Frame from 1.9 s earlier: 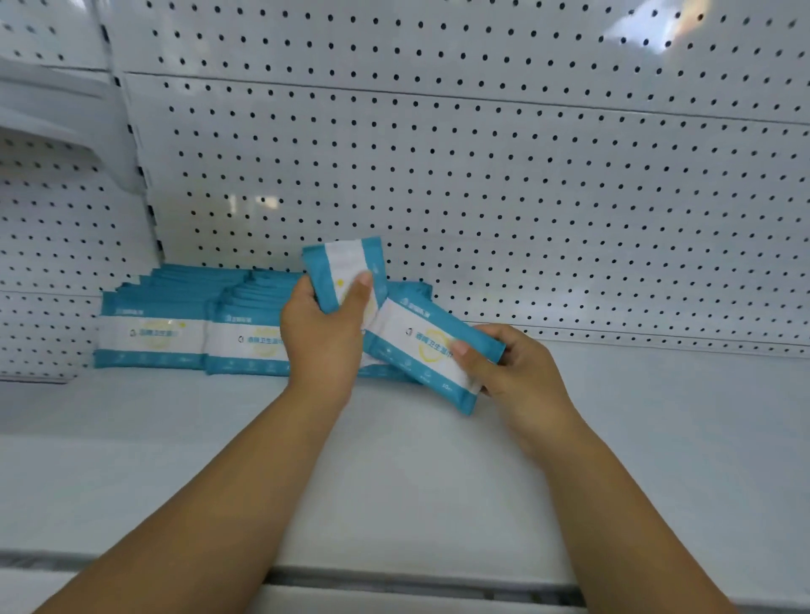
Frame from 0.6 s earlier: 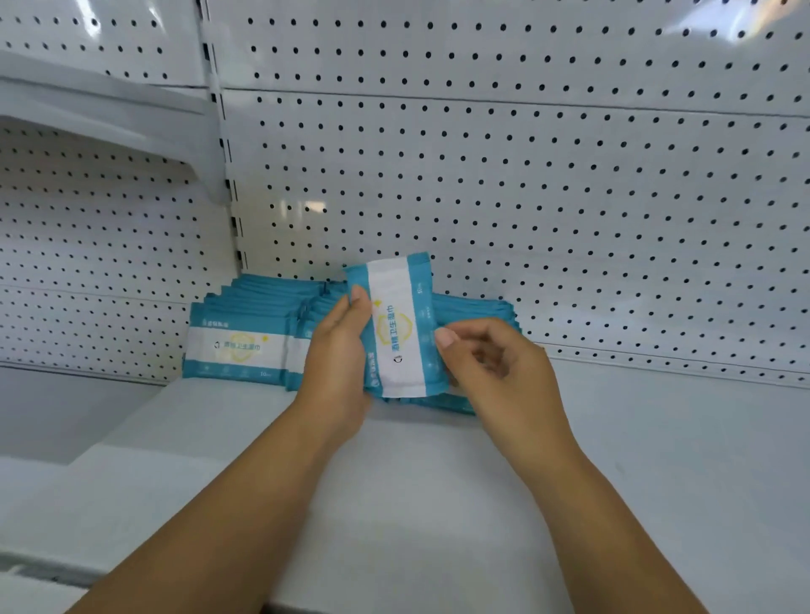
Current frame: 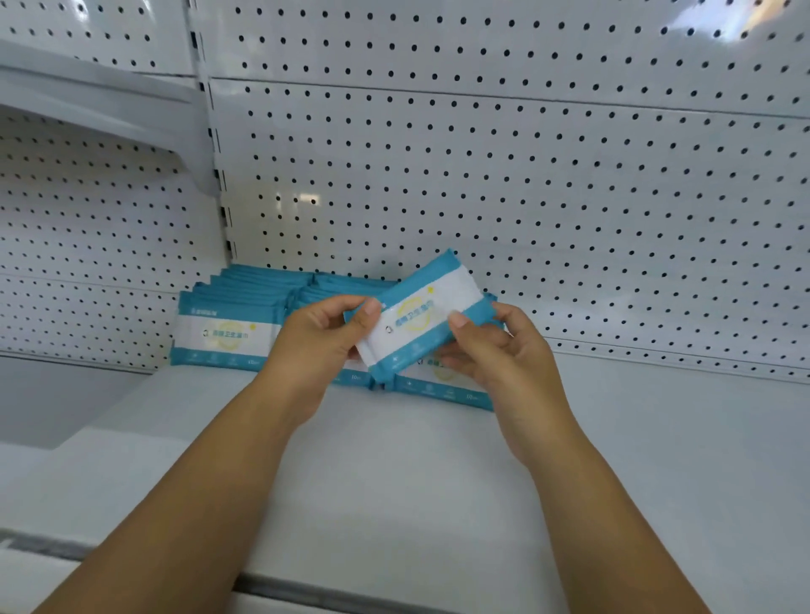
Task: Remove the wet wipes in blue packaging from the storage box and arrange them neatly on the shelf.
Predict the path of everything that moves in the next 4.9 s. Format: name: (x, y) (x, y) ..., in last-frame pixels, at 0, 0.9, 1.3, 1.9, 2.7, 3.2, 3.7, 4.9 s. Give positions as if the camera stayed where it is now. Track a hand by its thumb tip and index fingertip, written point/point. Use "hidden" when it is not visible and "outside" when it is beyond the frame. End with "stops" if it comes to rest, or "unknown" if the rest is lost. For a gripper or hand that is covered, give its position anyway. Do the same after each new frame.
teal and white wet wipes pack: (418, 317) (333, 355) (317, 356) stops
left hand: (379, 307)/(385, 306) (328, 356)/(315, 313) (324, 361)/(292, 302) (631, 503)/(585, 395) outside outside outside outside
right hand: (452, 321)/(462, 311) (446, 383)/(467, 331) (444, 359)/(480, 322) (743, 519)/(767, 424) outside outside outside outside

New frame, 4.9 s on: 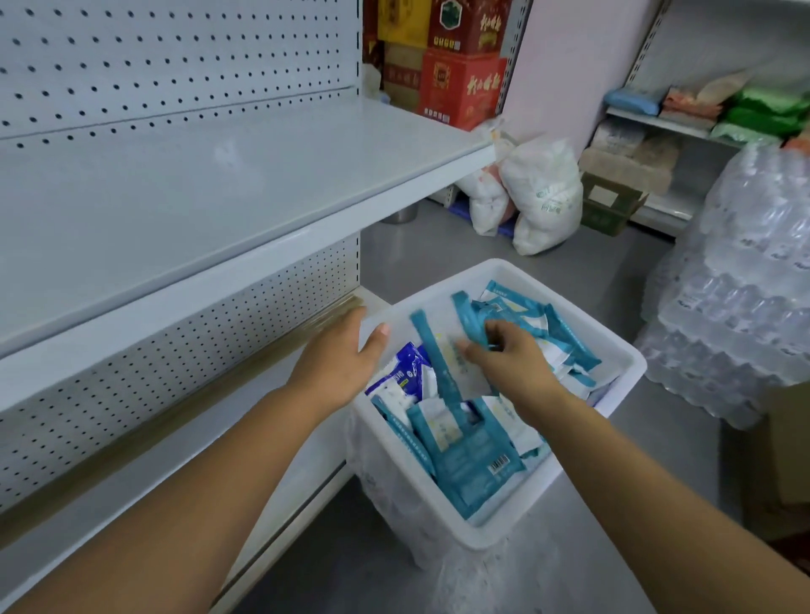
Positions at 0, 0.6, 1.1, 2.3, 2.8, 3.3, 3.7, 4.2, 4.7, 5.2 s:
teal and white wet wipes pack: (451, 351) (175, 166) outside outside outside outside outside hidden hidden hidden
teal and white wet wipes pack: hidden (96, 186) outside hidden hidden hidden hidden hidden hidden hidden
left hand: (385, 322)/(370, 302) (88, 143)/(132, 179) outside unknown
right hand: (457, 340)/(463, 337) (196, 159)/(195, 157) outside outside outside outside outside unknown

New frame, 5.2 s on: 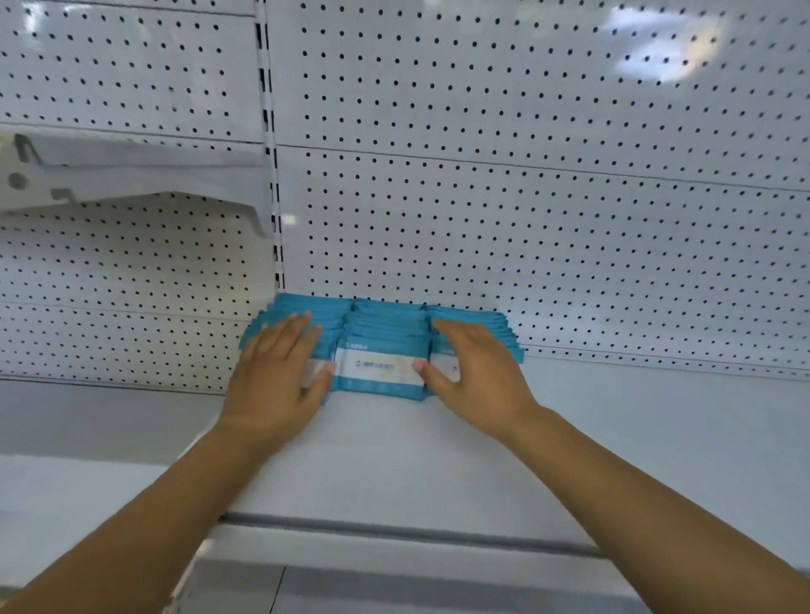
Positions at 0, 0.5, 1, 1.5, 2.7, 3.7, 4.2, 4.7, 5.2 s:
teal and white wet wipes pack: hidden hidden hidden outside outside outside (741, 381) (653, 385) (675, 398)
teal and white wet wipes pack: hidden hidden hidden hidden outside (775, 441) (598, 384) (573, 361) (586, 367)
left hand: (328, 364)/(312, 332) (615, 431)/(585, 380) outside outside outside outside (599, 365)/(601, 364) (605, 366)/(602, 363) (621, 382)/(609, 364)
right hand: (418, 360)/(435, 319) (698, 433)/(717, 383) outside outside outside outside (717, 376)/(721, 405) (646, 388)/(638, 380) (663, 388)/(670, 410)

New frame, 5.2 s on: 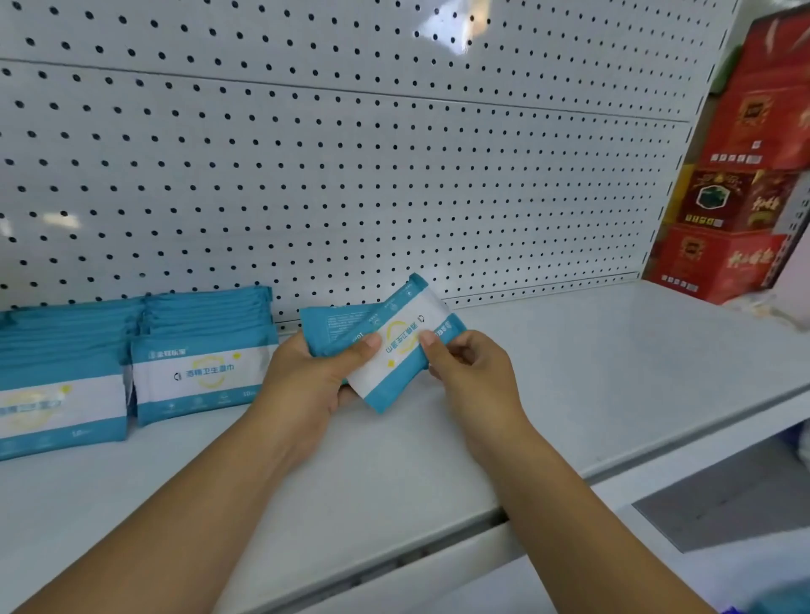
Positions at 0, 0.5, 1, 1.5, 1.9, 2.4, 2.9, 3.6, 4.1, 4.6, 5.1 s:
teal and white wet wipes pack: (401, 342) (312, 359) (125, 362) (165, 378) (117, 385) (117, 385) (117, 385) (117, 385) (117, 385) (211, 379) (233, 370)
teal and white wet wipes pack: (339, 328) (171, 279) outside outside (102, 303) (154, 277) (140, 291) (149, 354) (47, 415) (25, 417) (20, 422)
left hand: (376, 335)/(369, 318) (170, 263)/(165, 266) outside outside (89, 286)/(102, 287) (86, 284)/(132, 287) (114, 304)/(130, 286) (109, 311)/(110, 304) (56, 375)/(54, 374) (57, 416)/(47, 365) (51, 423)/(25, 344)
right hand: (426, 330)/(440, 352) (336, 319)/(347, 317) (149, 362)/(161, 344) (190, 395)/(197, 332) (198, 287)/(209, 282) (202, 282)/(215, 276) (188, 292)/(211, 267) (195, 299)/(198, 290) (163, 352)/(179, 345) (199, 407)/(215, 314) (189, 399)/(213, 310)

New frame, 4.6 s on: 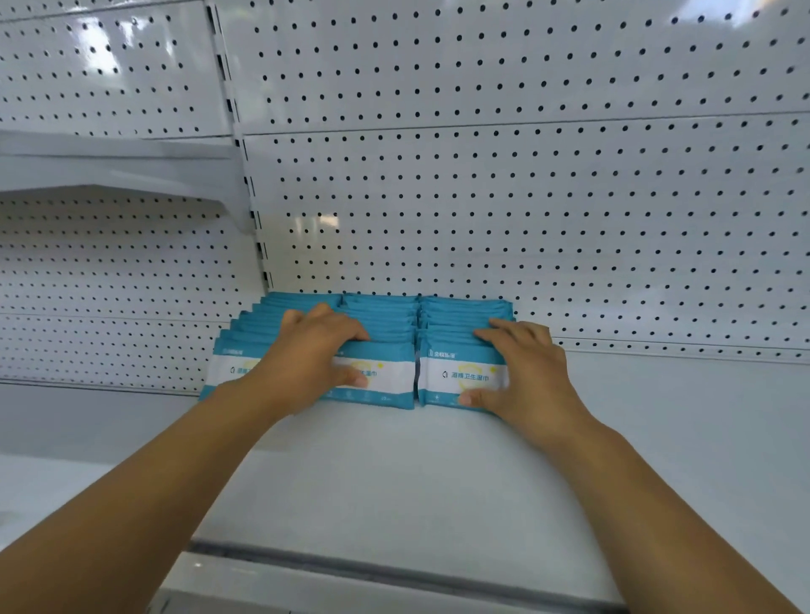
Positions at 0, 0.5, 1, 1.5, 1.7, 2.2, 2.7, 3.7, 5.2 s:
teal and white wet wipes pack: hidden hidden hidden hidden hidden hidden outside hidden (657, 407)
left hand: (374, 377)/(372, 339) (371, 380)/(362, 323) (597, 416)/(574, 341) outside outside outside outside outside (657, 386)/(680, 404)
right hand: (457, 397)/(475, 322) (454, 389)/(477, 319) (718, 429)/(725, 362) outside unknown

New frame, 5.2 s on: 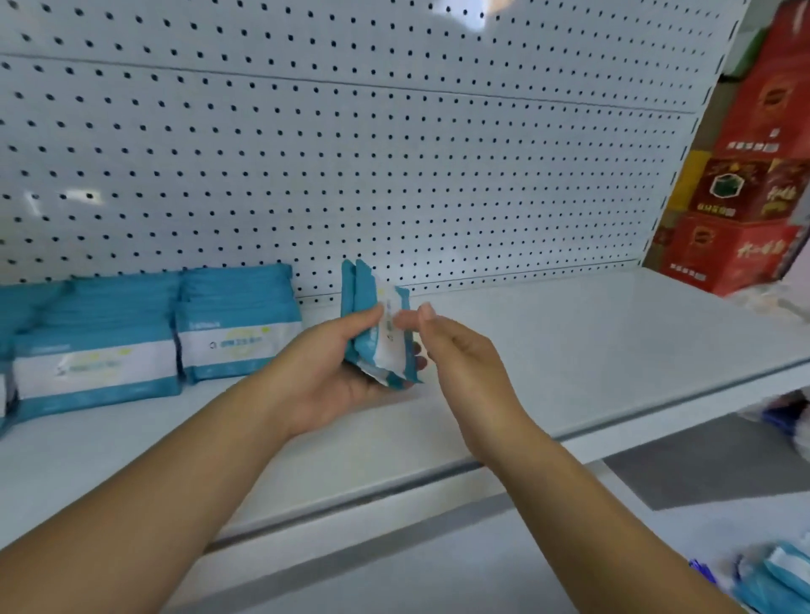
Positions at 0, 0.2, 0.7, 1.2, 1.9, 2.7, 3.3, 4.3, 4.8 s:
teal and white wet wipes pack: (390, 329) (352, 329) (363, 324) (365, 345) (241, 346) (229, 359) (229, 359) (237, 349) (238, 350)
teal and white wet wipes pack: (354, 317) (309, 309) (315, 307) (314, 307) outside (130, 338) (140, 322) (93, 374) (94, 380)
left hand: (384, 312)/(407, 323) (347, 325)/(362, 319) (350, 324)/(354, 311) (346, 336)/(343, 316) (32, 331)/outside (138, 323)/(124, 316) (145, 335)/(135, 312) (89, 374)/(78, 333) (118, 390)/(91, 310)
right hand: (427, 311)/(396, 317) (401, 301)/(401, 298) (396, 299)/(382, 315) (369, 327)/(374, 314) (245, 337)/(258, 320) (224, 333)/(249, 340) (222, 341)/(240, 345) (241, 373)/(266, 307) (243, 373)/(262, 308)

